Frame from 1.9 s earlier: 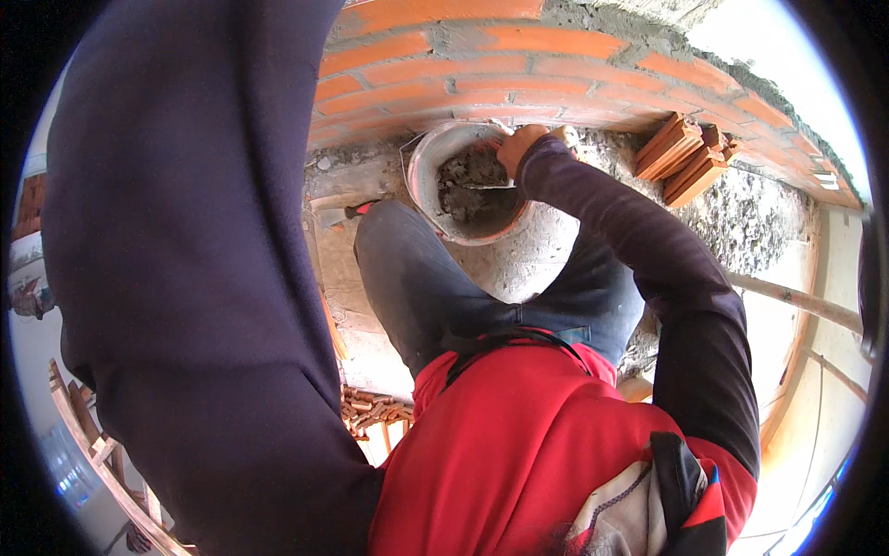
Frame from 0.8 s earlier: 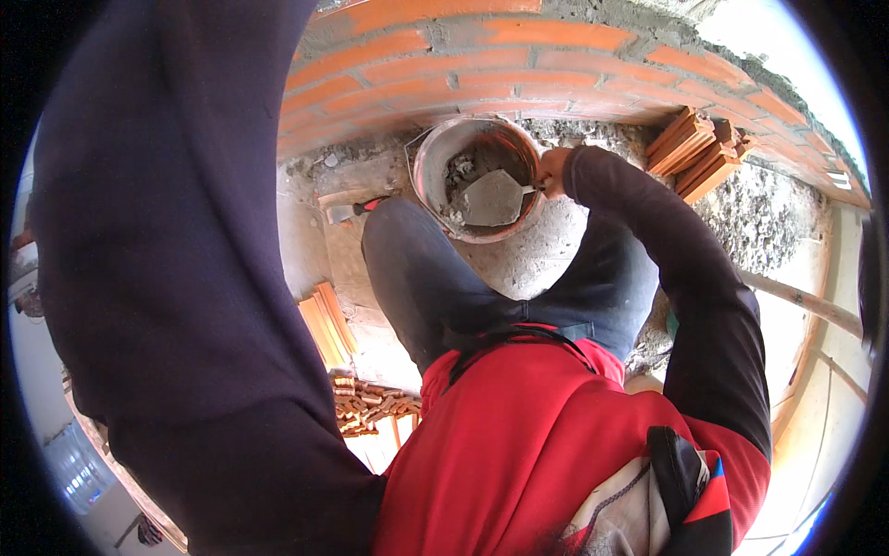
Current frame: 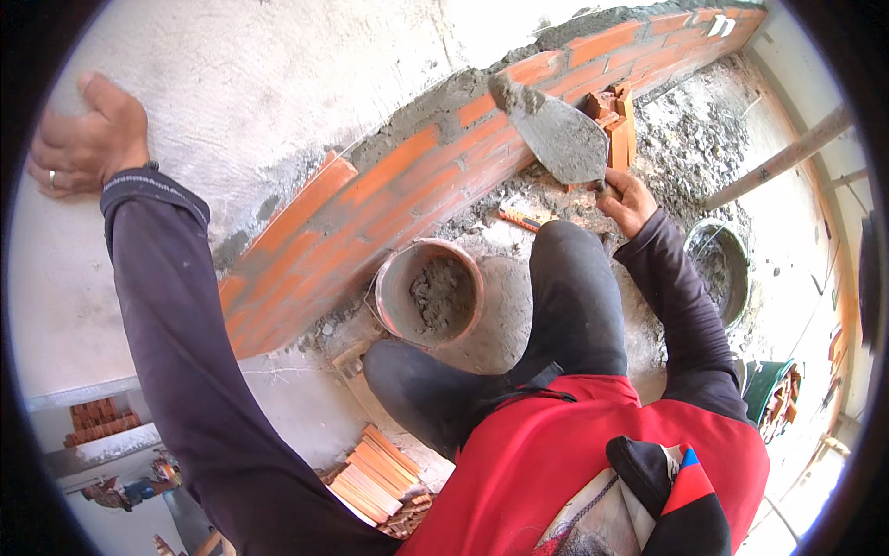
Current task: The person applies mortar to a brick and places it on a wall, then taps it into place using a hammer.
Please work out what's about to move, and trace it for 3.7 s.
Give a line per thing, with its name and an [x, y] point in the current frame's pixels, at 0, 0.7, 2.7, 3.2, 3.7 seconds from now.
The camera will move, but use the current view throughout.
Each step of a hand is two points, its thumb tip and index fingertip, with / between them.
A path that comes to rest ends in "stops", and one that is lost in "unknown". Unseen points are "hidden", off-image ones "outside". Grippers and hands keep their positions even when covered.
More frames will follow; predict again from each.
steel trowel with wooden handle: [563, 139] [506, 136] [553, 86] [555, 91] [562, 87]
right hand: [595, 201]/[590, 183] [518, 198]/[533, 173] [633, 89]/[632, 89] [628, 89]/[631, 84] [633, 84]/[641, 83]

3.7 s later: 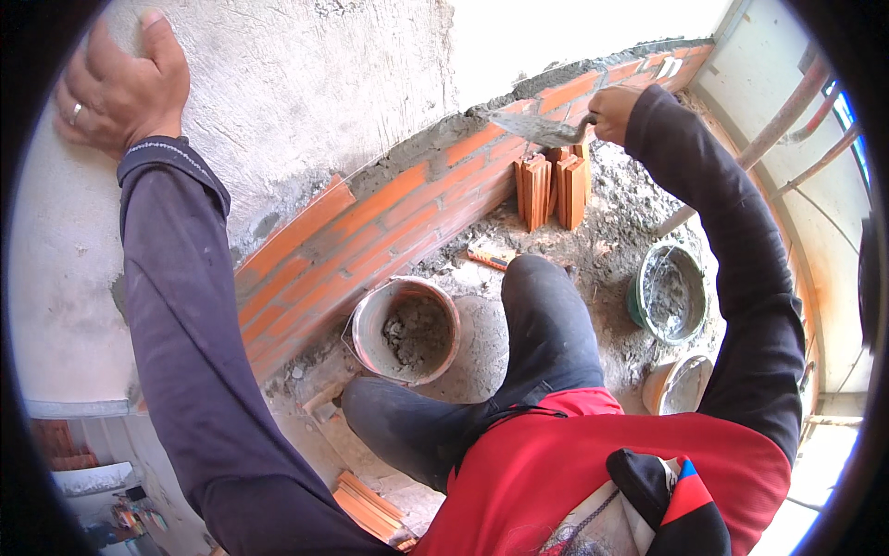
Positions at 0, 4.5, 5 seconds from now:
steel trowel with wooden handle: [539, 129] [431, 344] [423, 307]
right hand: [599, 125]/[605, 124] [437, 304]/[436, 299] [480, 292]/[467, 288]

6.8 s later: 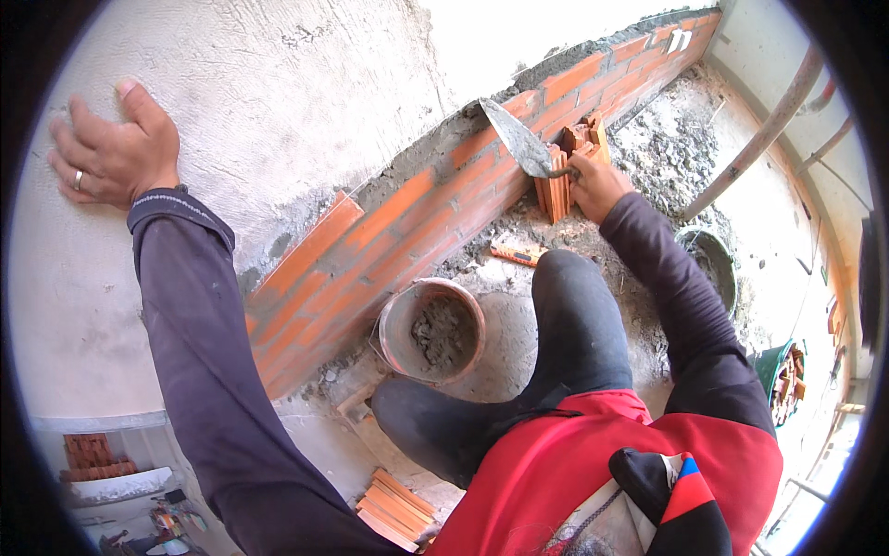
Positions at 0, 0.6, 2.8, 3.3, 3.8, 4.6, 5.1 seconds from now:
steel trowel with wooden handle: [524, 143] [525, 129] [522, 263] [564, 258] [617, 121] [618, 138] [661, 145]
ribbed orange clay brick: hidden hidden hidden hidden [583, 184] [585, 222] [543, 219]
right hand: [577, 182]/[574, 170] [586, 132]/[573, 121] [573, 273]/[575, 266] [590, 279]/[605, 284] [578, 172]/[602, 157] [603, 212]/[611, 200] [651, 196]/[660, 203]

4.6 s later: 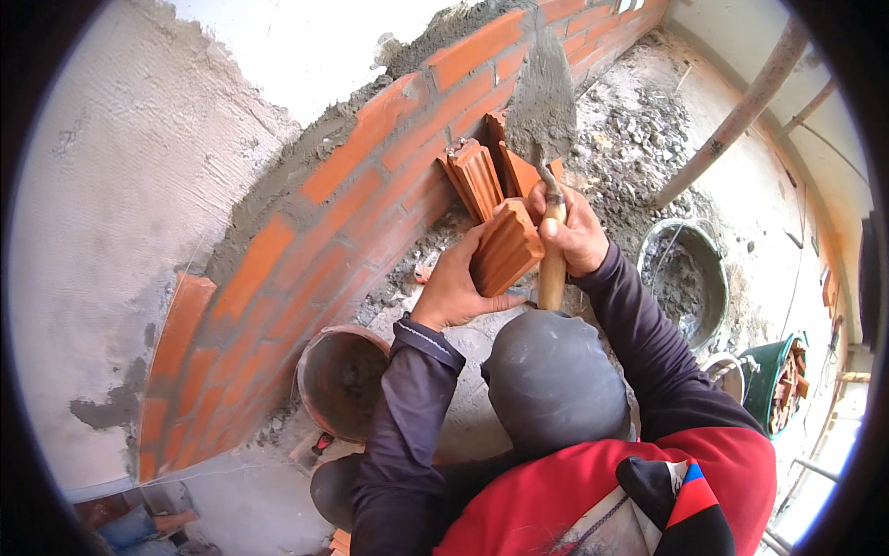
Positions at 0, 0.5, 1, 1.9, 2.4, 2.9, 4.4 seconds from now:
steel trowel with wooden handle: [543, 118] [616, 121] [736, 282] [694, 309] [694, 325] [676, 332] [495, 185]
ribbed orange clay brick: [506, 249] [450, 250] [456, 274] [456, 273] [460, 274] [465, 273] [493, 211]
left hand: [524, 305]/[494, 218] [487, 276]/[455, 224] [454, 244]/[459, 243] [438, 241]/[465, 244] [439, 239]/[469, 243] [443, 236]/[473, 241] [434, 211]/[462, 174]
right hand: [527, 236]/[543, 212] [609, 193]/[622, 199] [770, 311]/[777, 310] [723, 317]/[725, 312] [730, 338]/[728, 335] [703, 362]/[704, 368] [590, 325]/[580, 276]

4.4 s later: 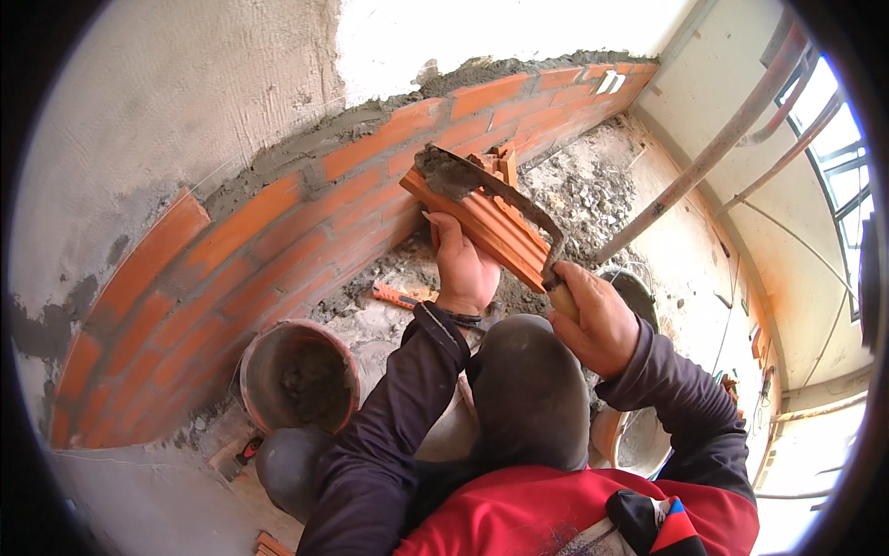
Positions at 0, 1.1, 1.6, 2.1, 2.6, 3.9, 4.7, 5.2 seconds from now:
steel trowel with wooden handle: [500, 190] [684, 316] [632, 341] [631, 358] [641, 361] [525, 206] [646, 179] [664, 330]
ribbed orange clay brick: [479, 222] [421, 203] [435, 204] [446, 206] [423, 215] [444, 201] hidden hidden
left hand: [431, 212]/[458, 188] [360, 191]/[398, 161] unknown
right hand: [562, 311]/[557, 269] [717, 352]/[720, 355] [658, 352]/[657, 350] [661, 367]/[661, 366] [665, 394]/[666, 397] [586, 313]/[586, 276] [665, 276]/[651, 251] [700, 364]/[702, 363]

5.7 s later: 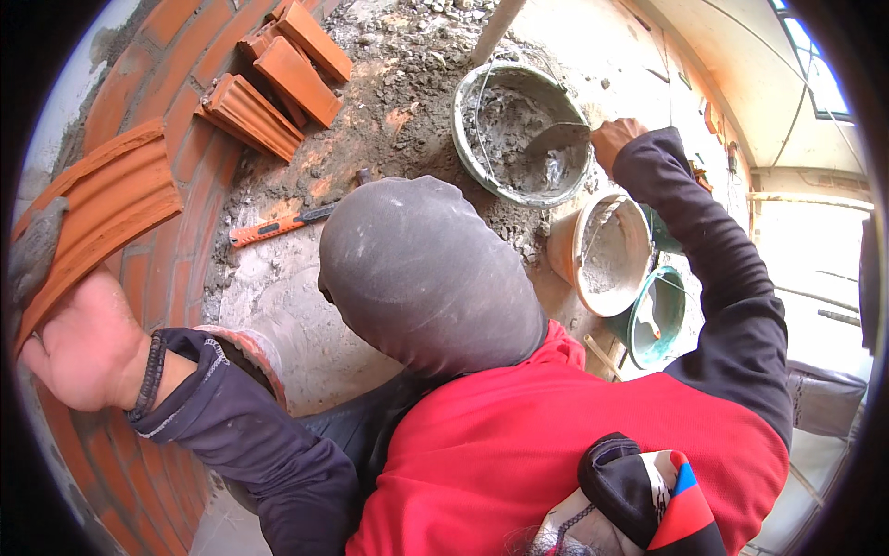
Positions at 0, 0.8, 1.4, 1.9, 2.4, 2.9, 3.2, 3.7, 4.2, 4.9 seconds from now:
steel trowel with wooden handle: [558, 139] [542, 167] [570, 124] [376, 71] [379, 65] [583, 88] [539, 128] [511, 153] [566, 135] [412, 110]
ribbed orange clay brick: [94, 211] [111, 196] [203, 132] [191, 139] [184, 139] [178, 150] [176, 154] [193, 150] [208, 136] [169, 168]
right hand: [606, 147]/[606, 152] [600, 180]/[603, 180] [645, 209]/[625, 202] [515, 198]/[501, 149] [534, 204]/[520, 149] [656, 169]/[651, 165] [581, 166]/[581, 164] [548, 182]/[559, 189] [601, 200]/[590, 205] [470, 199]/[483, 185]

